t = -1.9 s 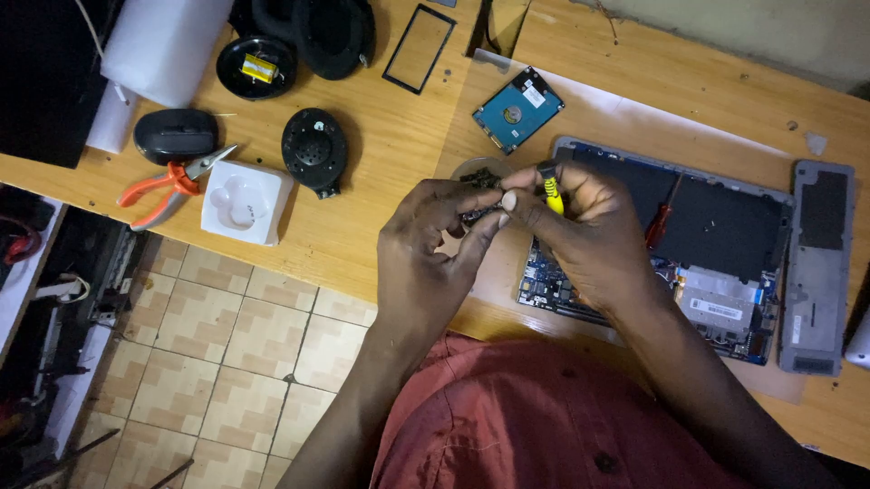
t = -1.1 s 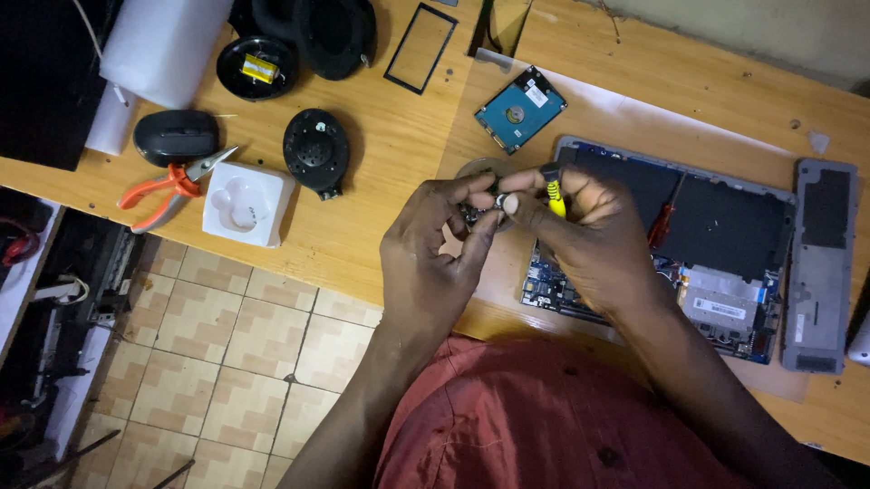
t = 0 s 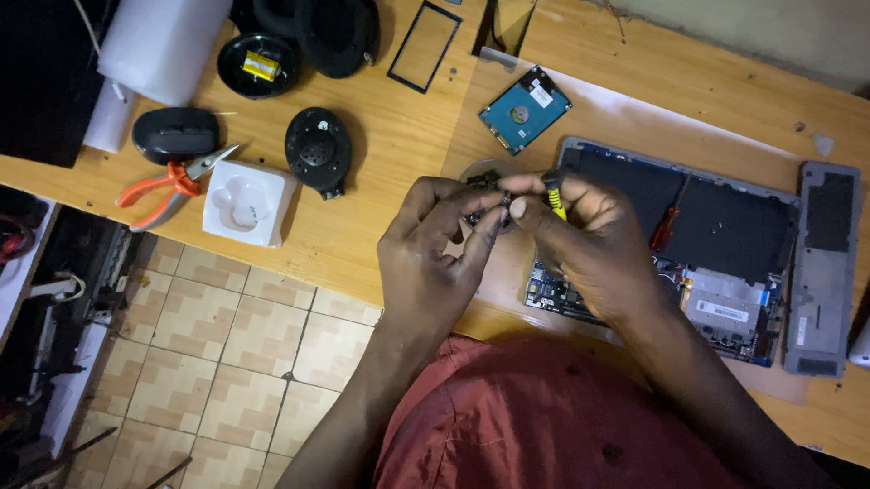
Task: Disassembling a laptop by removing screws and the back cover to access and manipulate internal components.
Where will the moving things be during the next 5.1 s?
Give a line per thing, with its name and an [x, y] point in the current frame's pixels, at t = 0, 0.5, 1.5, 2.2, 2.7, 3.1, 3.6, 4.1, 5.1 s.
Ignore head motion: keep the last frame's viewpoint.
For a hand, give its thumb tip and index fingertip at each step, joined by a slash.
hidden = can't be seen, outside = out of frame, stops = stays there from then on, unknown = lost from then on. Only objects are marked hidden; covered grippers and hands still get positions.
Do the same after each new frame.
yellow precision screwdriver: [557, 205] [558, 205] [561, 207] [560, 216] [554, 215] [547, 217] [668, 259] outside [855, 378]
left hand: [501, 205]/[497, 195] [503, 209]/[497, 197] [506, 212]/[493, 200] [497, 205]/[489, 196] [497, 212]/[502, 201] [493, 211]/[500, 201] [589, 287]/[610, 275] [730, 329]/[744, 323] [754, 339]/[753, 331]
right hand: [520, 208]/[513, 189] [519, 203]/[512, 187] [524, 203]/[515, 184] [505, 213]/[505, 189] [515, 208]/[505, 191] [512, 205]/[509, 186] [698, 247]/[640, 264] outside [857, 376]/[867, 367]

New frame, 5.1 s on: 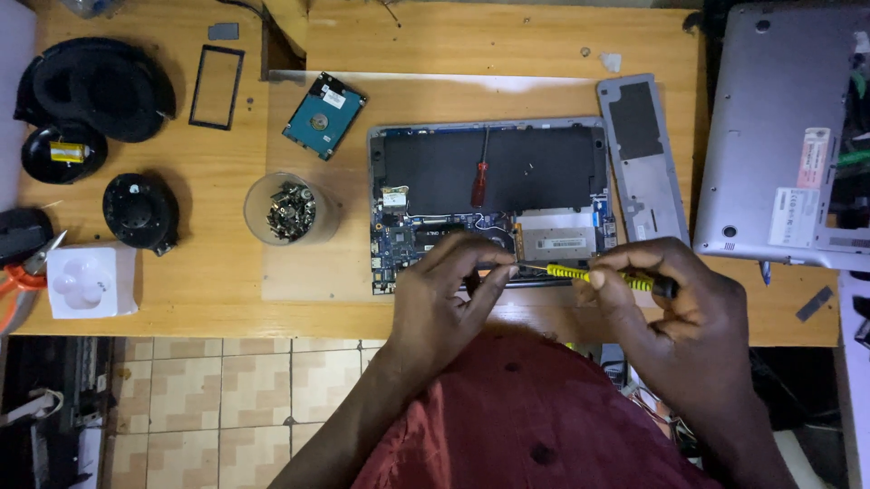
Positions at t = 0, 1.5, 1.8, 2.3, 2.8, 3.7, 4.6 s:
yellow precision screwdriver: [598, 277] [610, 280] [609, 281] [596, 282] [627, 283] [612, 287] [589, 201]
left hand: [510, 268]/[511, 261] [513, 250]/[514, 242] [511, 249]/[512, 243] [509, 249]/[511, 244] [517, 246]/[520, 241] [514, 249]/[518, 243] [453, 249]/[454, 240]
right hand: [599, 275]/[605, 264] [607, 275]/[614, 269] [604, 275]/[609, 269] [587, 293]/[583, 271] [625, 279]/[626, 273] [610, 284]/[610, 275] [592, 207]/[600, 199]

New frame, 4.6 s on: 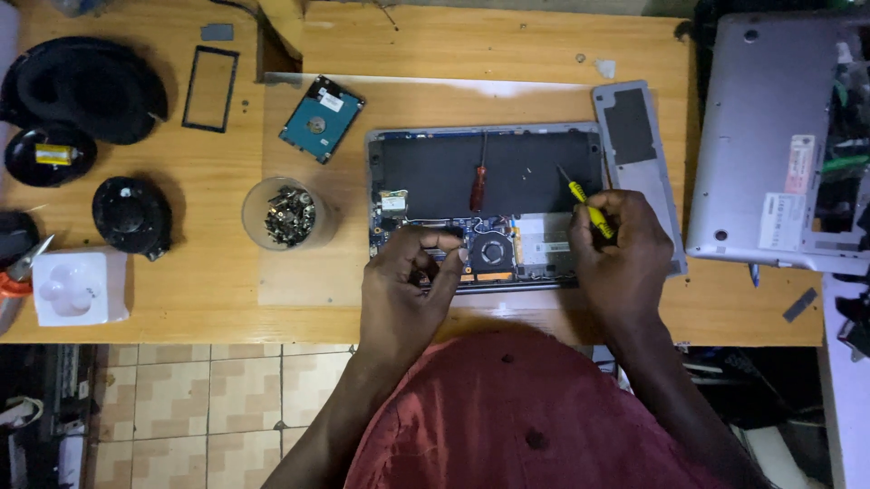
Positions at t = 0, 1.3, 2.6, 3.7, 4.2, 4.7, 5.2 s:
yellow precision screwdriver: [587, 205] [514, 256] [319, 246] [341, 246] [303, 225] [296, 228] [289, 217]
clear plastic cup of screws: [284, 213] [284, 213] [269, 254] [273, 242] [283, 238] [256, 243] [273, 242]
left hand: [455, 254]/[456, 244] [244, 226]/[249, 217] [107, 311]/[65, 217] [291, 276]/[226, 224] [348, 282]/[258, 233] [282, 284]/[252, 255] [300, 277]/[226, 256]
right hand: [590, 211]/[598, 204] [505, 248]/[510, 251] [269, 302]/[271, 219] [305, 278]/[299, 213] [283, 201]/[284, 221] [284, 223]/[289, 226] [282, 215]/[282, 211]

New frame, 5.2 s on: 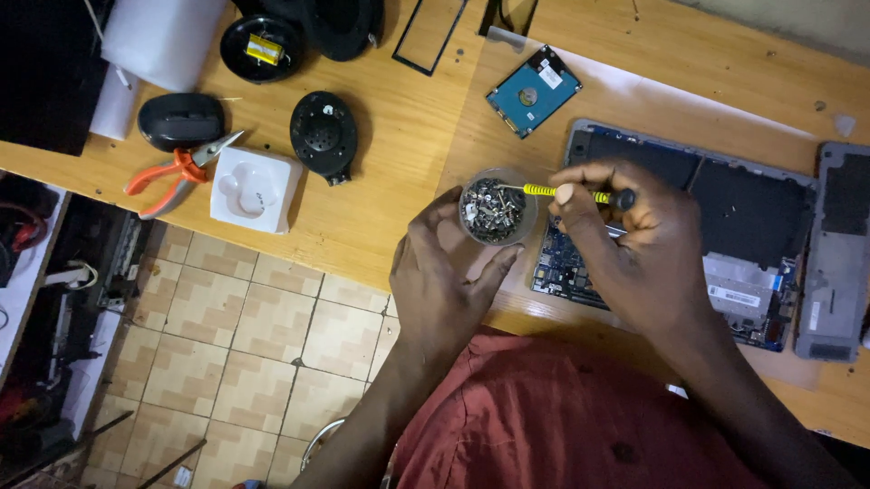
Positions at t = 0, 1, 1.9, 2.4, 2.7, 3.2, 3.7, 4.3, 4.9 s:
yellow precision screwdriver: [567, 193] [602, 204] [569, 198] [611, 186] [618, 190] [638, 207] [819, 293] outside outside
left hand: [516, 252]/[449, 208] [516, 221]/[516, 211] [498, 249]/[443, 191] [516, 228]/[488, 188] [516, 215]/[508, 181] [540, 217]/[530, 207] [732, 277]/[733, 269] [842, 323]/[851, 316] [789, 322]/[780, 305]
right hand: [563, 189]/[555, 183] [608, 176]/[590, 200] [572, 188]/[562, 185] [628, 157]/[632, 178] [638, 160]/[635, 177] [657, 177]/[656, 194] [862, 277]/[862, 290] outside outside

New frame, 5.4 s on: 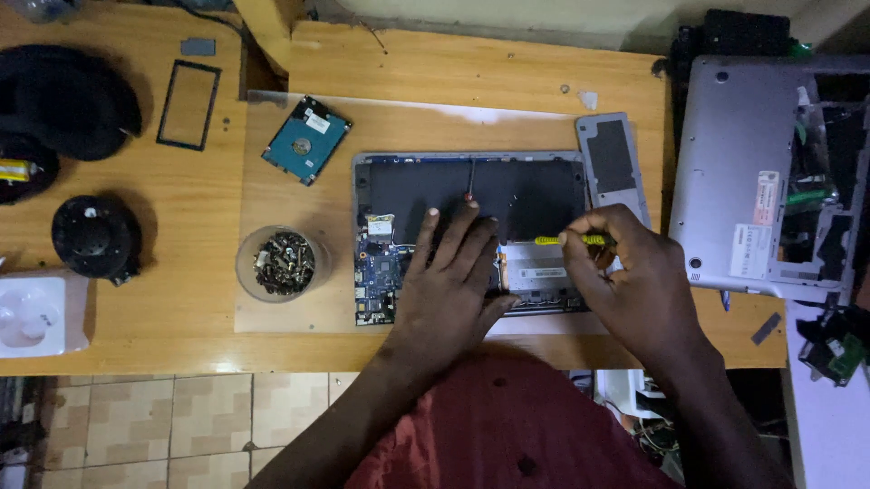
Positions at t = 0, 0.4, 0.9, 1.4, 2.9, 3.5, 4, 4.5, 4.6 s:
yellow precision screwdriver: [567, 240] [551, 239] [542, 241] [535, 230] [534, 233] [529, 234] [552, 237] [540, 223] [538, 221]
left hand: [517, 302]/[496, 240] [516, 300]/[496, 237] [515, 301]/[493, 239] [511, 305]/[500, 253] [513, 304]/[502, 251] [512, 303]/[508, 250] [527, 296]/[516, 248] [475, 210]/[457, 208] [471, 215]/[460, 212]
right hand: [570, 245]/[574, 238] [556, 242]/[557, 232] [545, 249]/[542, 236] [540, 243]/[533, 217] [527, 238]/[536, 220] [525, 252]/[524, 225] [543, 249]/[545, 235] [528, 210]/[537, 196] [507, 215]/[520, 191]

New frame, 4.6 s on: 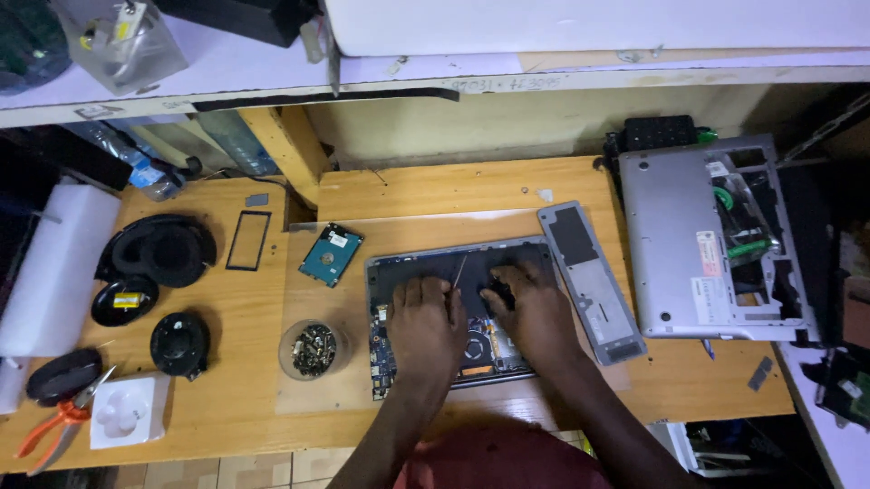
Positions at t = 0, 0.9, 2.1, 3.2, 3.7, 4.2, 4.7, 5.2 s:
red-handled screwdriver: [454, 283] [285, 401] [292, 365] [230, 331] [211, 304] stops
clear plastic cup of screws: [311, 349] [311, 349] [308, 350] [244, 319] [222, 287] [233, 291] stops
silver laptop back cover: [711, 240] [711, 240] [711, 240] [711, 240] [711, 240] [711, 240] [705, 239] [631, 239]
left hand: [453, 295]/[444, 293] [286, 390]/[287, 392] [333, 366]/[271, 336] [276, 327]/[208, 310] [255, 295]/[184, 282] [356, 365]/[303, 327] [492, 359]/[491, 338] [516, 375]/[503, 337]
right hand: [485, 291]/[494, 271] [509, 300]/[509, 270] [499, 285]/[495, 271] [339, 273]/[300, 246] [340, 273]/[305, 243] [422, 280]/[426, 248] [679, 279]/[717, 294] [629, 289]/[640, 297]

